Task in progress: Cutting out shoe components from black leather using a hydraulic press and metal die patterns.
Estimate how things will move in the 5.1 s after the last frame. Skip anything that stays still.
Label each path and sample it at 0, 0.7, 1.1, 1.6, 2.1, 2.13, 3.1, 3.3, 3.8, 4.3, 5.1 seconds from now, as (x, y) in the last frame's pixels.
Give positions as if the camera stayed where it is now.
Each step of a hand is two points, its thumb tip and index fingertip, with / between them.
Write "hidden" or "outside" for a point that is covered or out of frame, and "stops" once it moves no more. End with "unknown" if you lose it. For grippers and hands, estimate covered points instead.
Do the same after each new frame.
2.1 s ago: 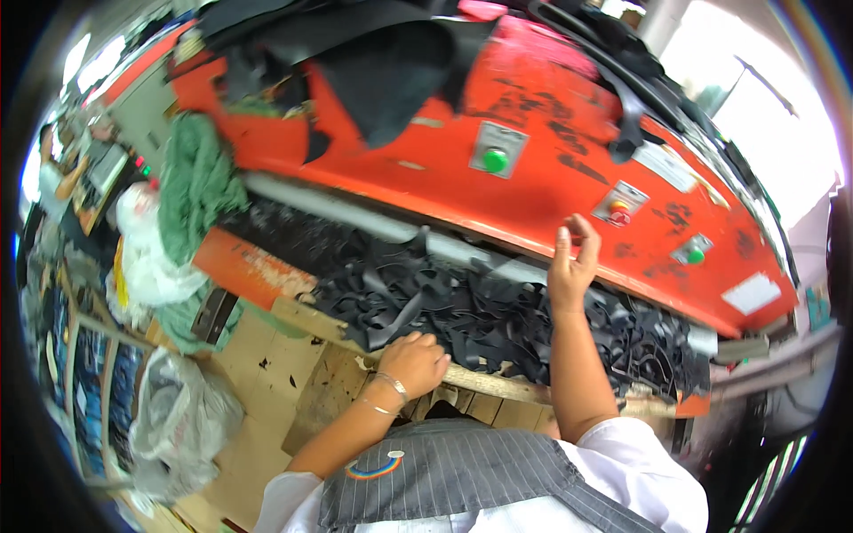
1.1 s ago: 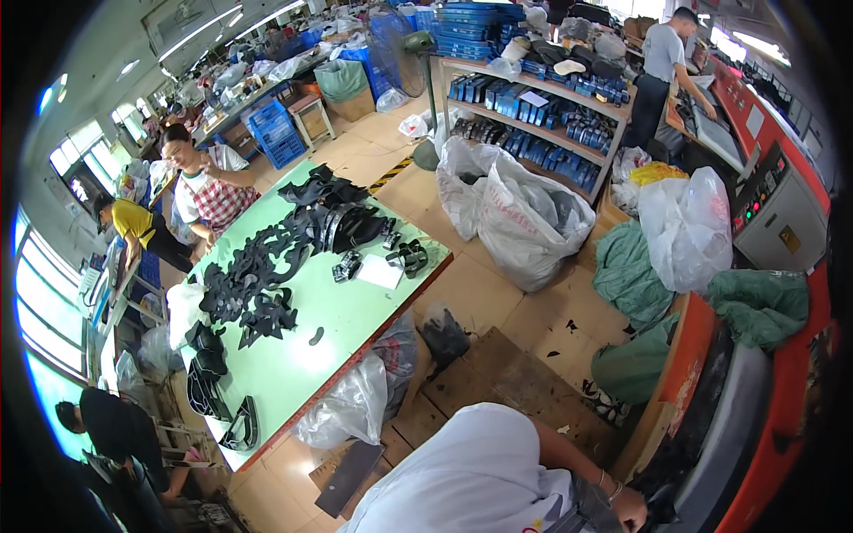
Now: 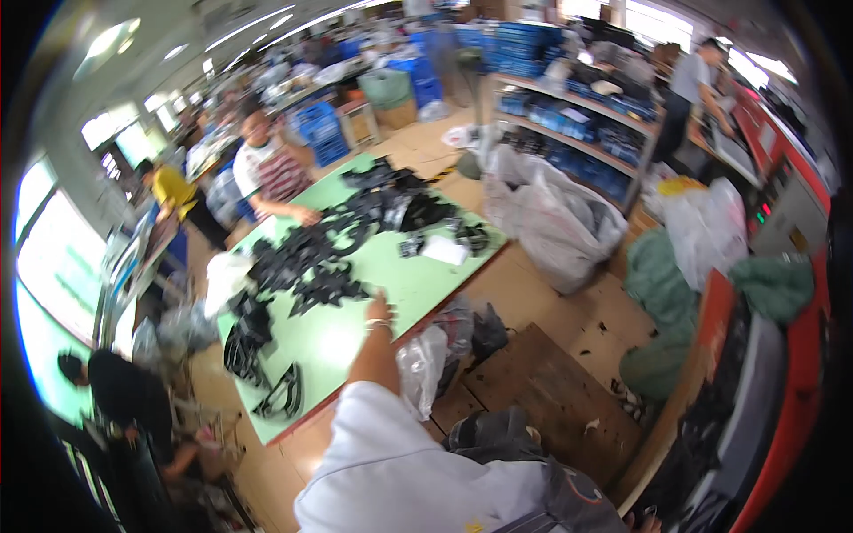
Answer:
left hand: (365, 285)/(370, 296) (737, 402)/(736, 401) (698, 510)/(710, 503) (701, 476)/(704, 463) (694, 461)/(702, 455) (694, 463)/(703, 456) outside outside outside outside (678, 516)/(686, 520)
right hand: (630, 508)/(641, 508) (606, 510)/(626, 506) unknown

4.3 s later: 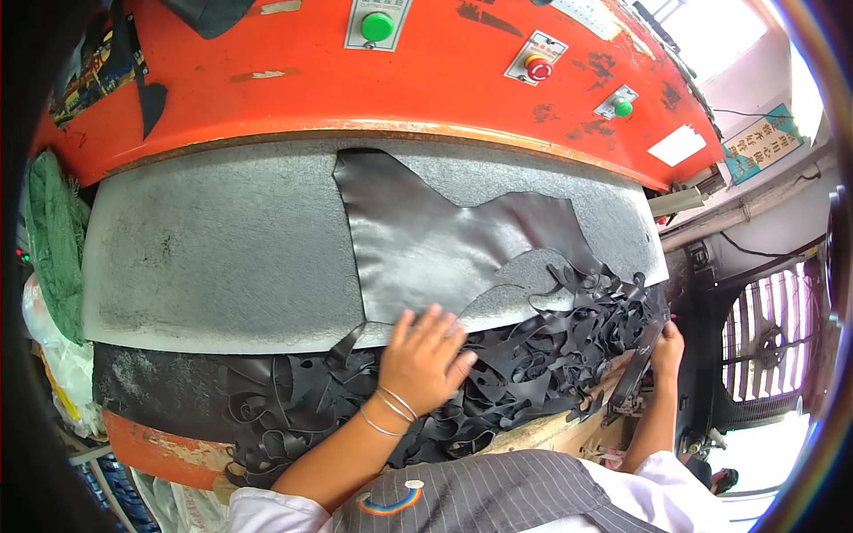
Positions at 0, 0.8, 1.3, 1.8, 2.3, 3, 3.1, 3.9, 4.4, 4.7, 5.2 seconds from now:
curved metal cutting die: (638, 362) (553, 286) (541, 285) (542, 286) (547, 303) (415, 226) (409, 221) (405, 214) (411, 219) (472, 270) hidden
black leather sheet: (443, 251) (443, 251) (443, 251) (443, 251) (443, 251) (443, 251) (443, 251) (443, 251) (459, 246) (434, 319) (434, 319)
large gray cutting board: (386, 247) (386, 247) (386, 247) (386, 247) (386, 247) (386, 247) (386, 247) (386, 247) (415, 253) (430, 252) (430, 252)
left hand: (466, 357)/(458, 329) (411, 349)/(408, 324) (398, 341)/(390, 339) (382, 326)/(375, 343) (388, 323)/(381, 337) (400, 319)/(388, 329) (401, 318)/(389, 328) (357, 267)/(347, 244) (347, 262)/(335, 240) (382, 259)/(372, 259) (422, 435)/(401, 449)
right hand: (658, 331)/(657, 329) (555, 340)/(543, 327) (548, 348)/(546, 317) (532, 326)/(533, 288) (537, 382)/(555, 337) (448, 301)/(452, 252) (438, 293)/(442, 244) (461, 268)/(463, 227) (465, 267)/(469, 220) (687, 216)/(691, 195) (569, 354)/(582, 331)

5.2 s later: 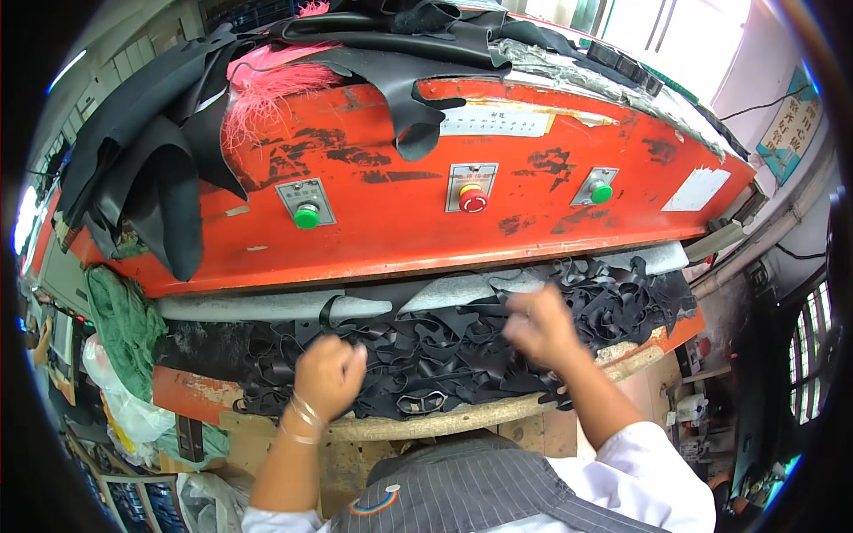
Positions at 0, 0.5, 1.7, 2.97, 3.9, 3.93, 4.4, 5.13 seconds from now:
curved metal cutting die: hidden hidden (415, 238) (567, 307) (589, 304) (590, 304) (521, 263) (513, 265)
black leather sheet: (393, 292) (393, 292) (393, 292) (456, 272) (473, 279) stops
large gray cutting board: (426, 293) (430, 296) (483, 284) stops
left hand: (362, 352)/(347, 367) (384, 425)/(376, 429) (383, 305)/(371, 284) (384, 239)/(377, 228) (448, 277)/(434, 257) (447, 277)/(433, 258) (446, 279)/(433, 258) (458, 299)/(447, 279)
right hand: (517, 323)/(524, 300) (470, 438)/(469, 418) (401, 263)/(419, 265) (546, 367)/(533, 357) (586, 324)/(577, 319) (597, 306)/(590, 300) (552, 272)/(558, 276) (544, 301)/(550, 271)

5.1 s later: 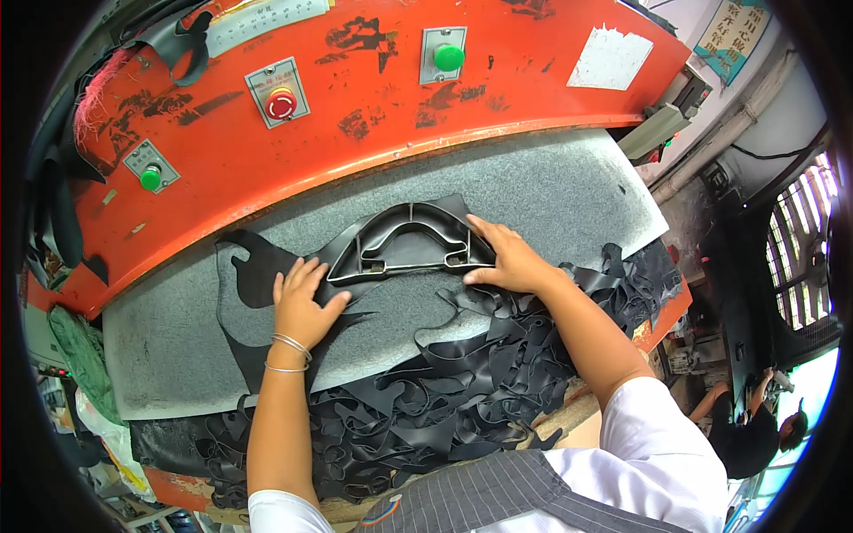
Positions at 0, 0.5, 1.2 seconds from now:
right hand: (470, 273)/(472, 220) (475, 279)/(474, 233) (463, 281)/(461, 238)

